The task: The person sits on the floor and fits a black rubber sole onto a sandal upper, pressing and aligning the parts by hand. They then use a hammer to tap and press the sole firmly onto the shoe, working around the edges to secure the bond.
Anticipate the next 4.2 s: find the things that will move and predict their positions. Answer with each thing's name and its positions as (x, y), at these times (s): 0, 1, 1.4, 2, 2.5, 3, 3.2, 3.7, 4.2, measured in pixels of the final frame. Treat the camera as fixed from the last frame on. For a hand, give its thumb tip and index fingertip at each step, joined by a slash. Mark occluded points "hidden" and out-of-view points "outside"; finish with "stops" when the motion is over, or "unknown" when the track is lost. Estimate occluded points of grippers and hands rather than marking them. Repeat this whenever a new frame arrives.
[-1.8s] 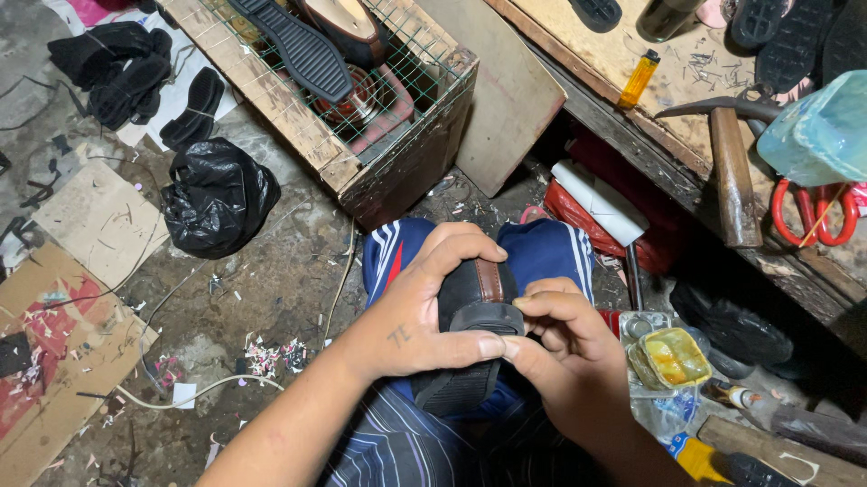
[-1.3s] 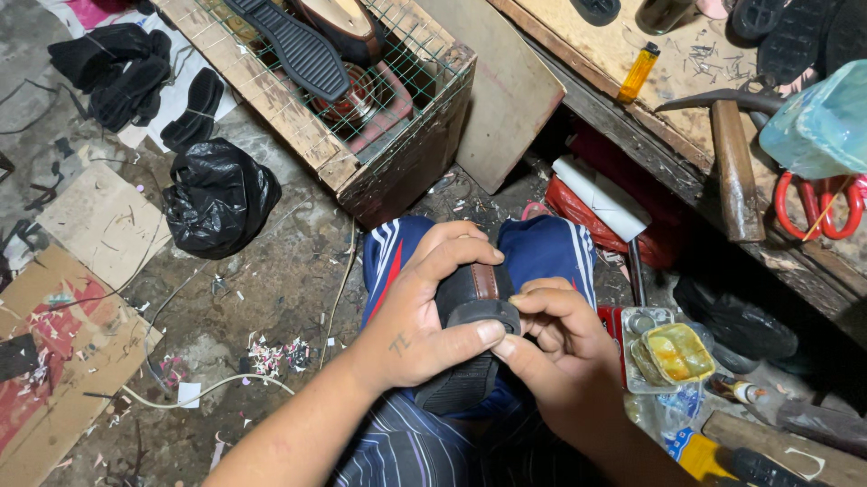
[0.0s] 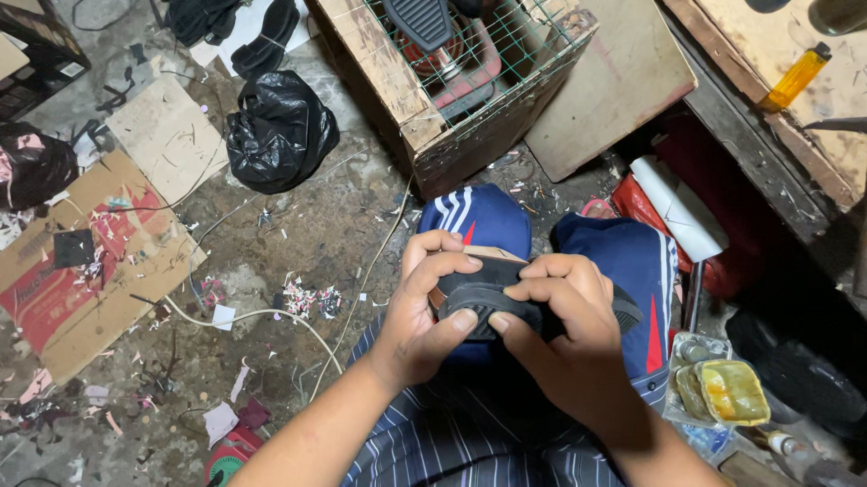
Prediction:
black shoe with brown stripes and ribbed rubber sole: (522, 298) (527, 294) (566, 272) (558, 245) (557, 287) (573, 300) (574, 300) (564, 299) (564, 299)
left hand: (470, 323)/(472, 267) (469, 303)/(469, 265) (507, 225)/(512, 218) (519, 250)/(523, 192) (503, 327)/(494, 242) (523, 310)/(506, 253) (532, 309)/(514, 254) (526, 304)/(510, 261) (525, 305)/(523, 268)
right hand: (500, 323)/(516, 294) (488, 317)/(512, 288) (515, 297)/(541, 230) (537, 256)/(539, 214) (572, 312)/(592, 258) (557, 322)/(592, 289) (551, 315)/(574, 294) (549, 307)/(573, 294) (546, 306)/(570, 293)

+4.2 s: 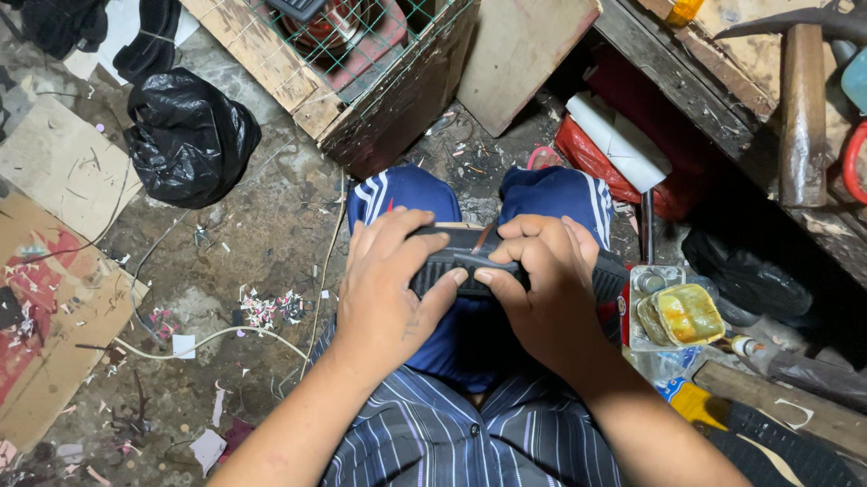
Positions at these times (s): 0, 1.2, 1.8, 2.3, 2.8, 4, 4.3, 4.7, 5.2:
left hand: (455, 279)/(443, 241) (467, 268)/(451, 252) (470, 285)/(453, 260) (446, 296)/(425, 233) (441, 292)/(424, 239) (489, 275)/(479, 234) (490, 274)/(478, 235) (510, 276)/(506, 229) (527, 277)/(525, 227)
right hand: (480, 274)/(500, 257) (511, 280)/(531, 253) (504, 274)/(528, 260) (477, 291)/(477, 274) (461, 285)/(467, 265) (533, 270)/(549, 258) (529, 268)/(548, 257) (528, 273)/(555, 251) (550, 273)/(567, 265)

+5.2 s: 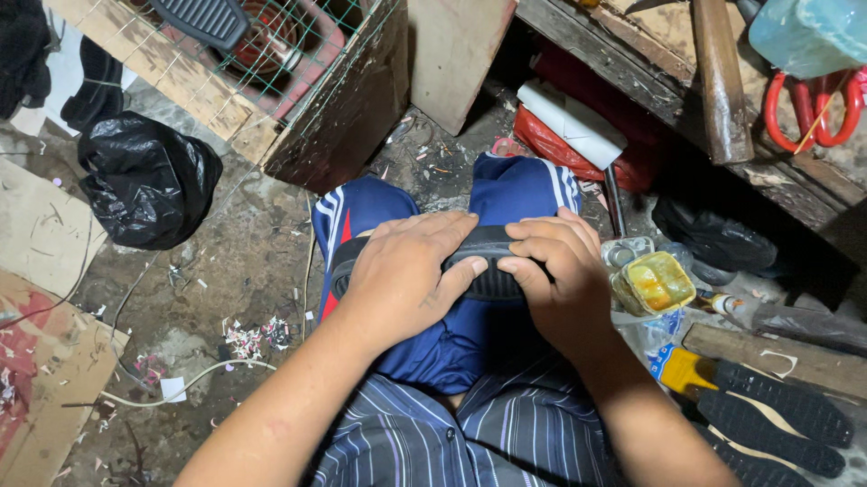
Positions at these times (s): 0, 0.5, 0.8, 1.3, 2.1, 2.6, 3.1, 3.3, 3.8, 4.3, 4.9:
black shoe with brown stripes and ribbed rubber sole: (458, 262) (458, 266) (459, 267) (462, 274) (468, 277) (465, 281) (460, 275) (451, 280) (450, 286) (447, 278) (467, 270)
left hand: (478, 267)/(472, 219) (481, 267)/(472, 230) (482, 266)/(472, 232) (506, 270)/(491, 238) (524, 276)/(505, 245) (525, 282)/(502, 244) (511, 278)/(485, 242) (498, 284)/(472, 246) (498, 302)/(465, 253) (476, 306)/(429, 253) (463, 288)/(417, 232)
right hand: (504, 260)/(518, 249) (505, 267)/(525, 241) (515, 268)/(530, 251) (522, 281)/(541, 247) (536, 283)/(551, 259) (541, 290)/(555, 276) (546, 297)/(569, 262) (532, 299)/(555, 266) (523, 296)/(578, 261) (504, 299)/(547, 266) (519, 297)/(593, 199)

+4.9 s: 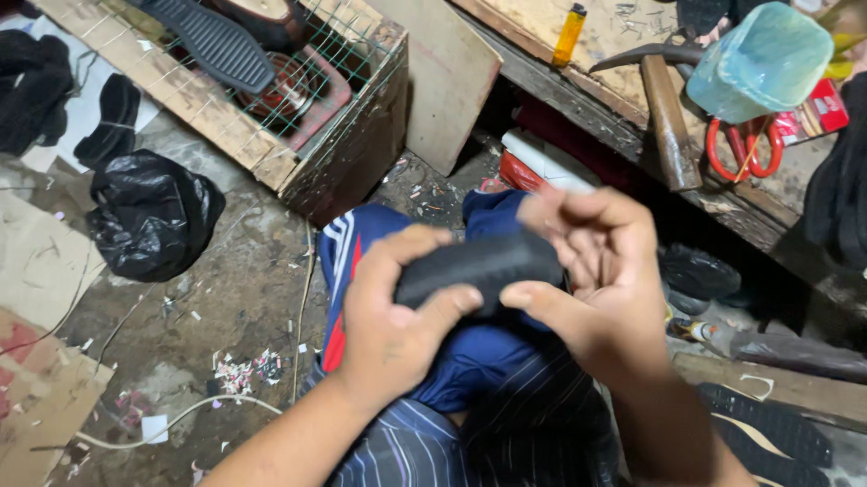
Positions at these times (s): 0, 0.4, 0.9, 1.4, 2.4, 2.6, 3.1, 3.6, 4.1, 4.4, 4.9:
black shoe with brown stripes and ribbed rubber sole: (467, 275) (424, 279) (421, 298) (419, 297) (424, 301) (422, 302) (420, 305) (421, 307) (422, 306) (423, 308) (415, 311)
left hand: (464, 291)/(425, 244) (342, 286)/(341, 265) (428, 321)/(433, 289) (442, 309)/(431, 292) (465, 318)/(453, 275) (465, 317)/(452, 281) (460, 319)/(452, 290) (460, 314)/(448, 289) (478, 326)/(465, 283) (481, 319)/(460, 288) (474, 326)/(456, 285)
right hand: (513, 296)/(569, 214) (506, 321)/(503, 259) (467, 324)/(473, 283) (462, 309)/(472, 297) (484, 322)/(491, 294) (481, 321)/(494, 296) (475, 327)/(490, 301) (483, 326)/(509, 292) (491, 329)/(509, 305) (490, 328)/(509, 298) (491, 330)/(501, 266)

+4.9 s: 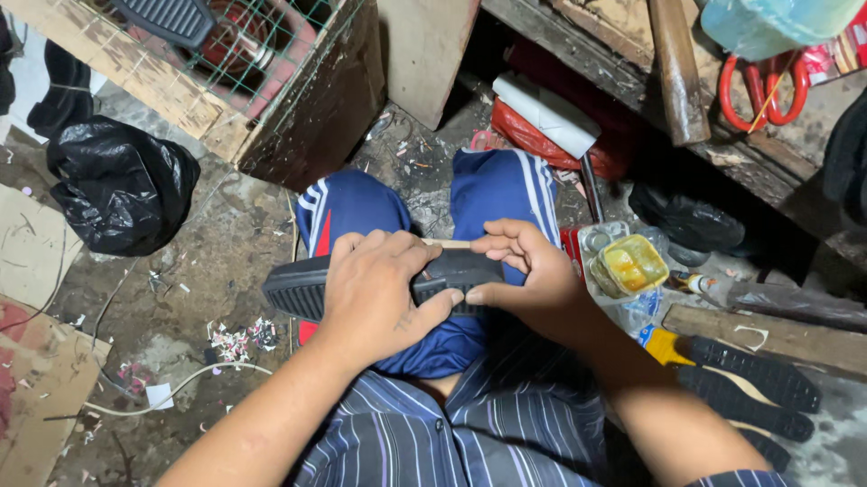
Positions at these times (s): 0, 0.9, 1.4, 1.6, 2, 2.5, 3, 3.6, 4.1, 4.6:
black shoe with brown stripes and ribbed rubber sole: (393, 283) (389, 274) (393, 273) (394, 275) (376, 280) (373, 286) (370, 292) (356, 288) stops
left hand: (454, 299)/(434, 255) (380, 291)/(368, 271) (385, 286)/(366, 272) (385, 289)/(367, 264) (354, 292)/(336, 262) (357, 283)/(334, 278) (356, 296)/(333, 287) (326, 301)/(315, 288) (327, 301)/(308, 294) (322, 314)/(304, 268)
right hand: (476, 299)/(486, 228) (410, 297)/(409, 271) (407, 289)/(425, 253) (408, 287)/(427, 251) (395, 295)/(393, 262) (385, 290)/(398, 275) (379, 307)/(375, 260) (356, 306)/(361, 268) (358, 302)/(378, 271) (380, 307)/(384, 268)

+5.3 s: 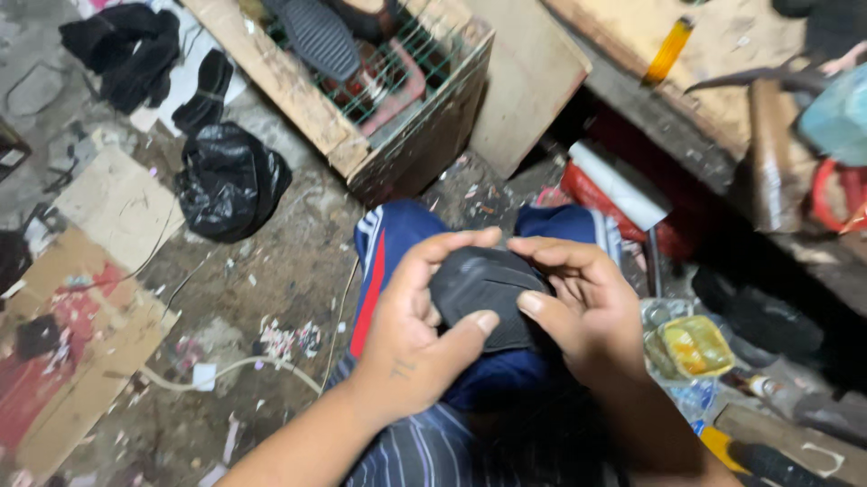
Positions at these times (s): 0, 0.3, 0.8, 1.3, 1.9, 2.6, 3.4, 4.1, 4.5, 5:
black shoe with brown stripes and ribbed rubber sole: (490, 295) (551, 291) (525, 315) (512, 333) (455, 332) (451, 329) (452, 321) (446, 320) (509, 253) (506, 300)
left hand: (488, 323)/(472, 245) (564, 326)/(564, 233) (533, 339)/(527, 266) (511, 371)/(514, 299) (432, 348)/(431, 299) (422, 329)/(420, 298) (419, 321)/(400, 297) (433, 328)/(404, 298) (427, 260)/(434, 217) (436, 291)/(446, 258)
right hand: (522, 304)/(539, 256) (571, 306)/(589, 244) (554, 317)/(559, 288) (527, 349)/(541, 321) (465, 352)/(473, 313) (451, 347)/(473, 303) (450, 342)/(466, 312) (452, 343)/(455, 294) (551, 218)/(524, 184) (590, 261)/(604, 216)

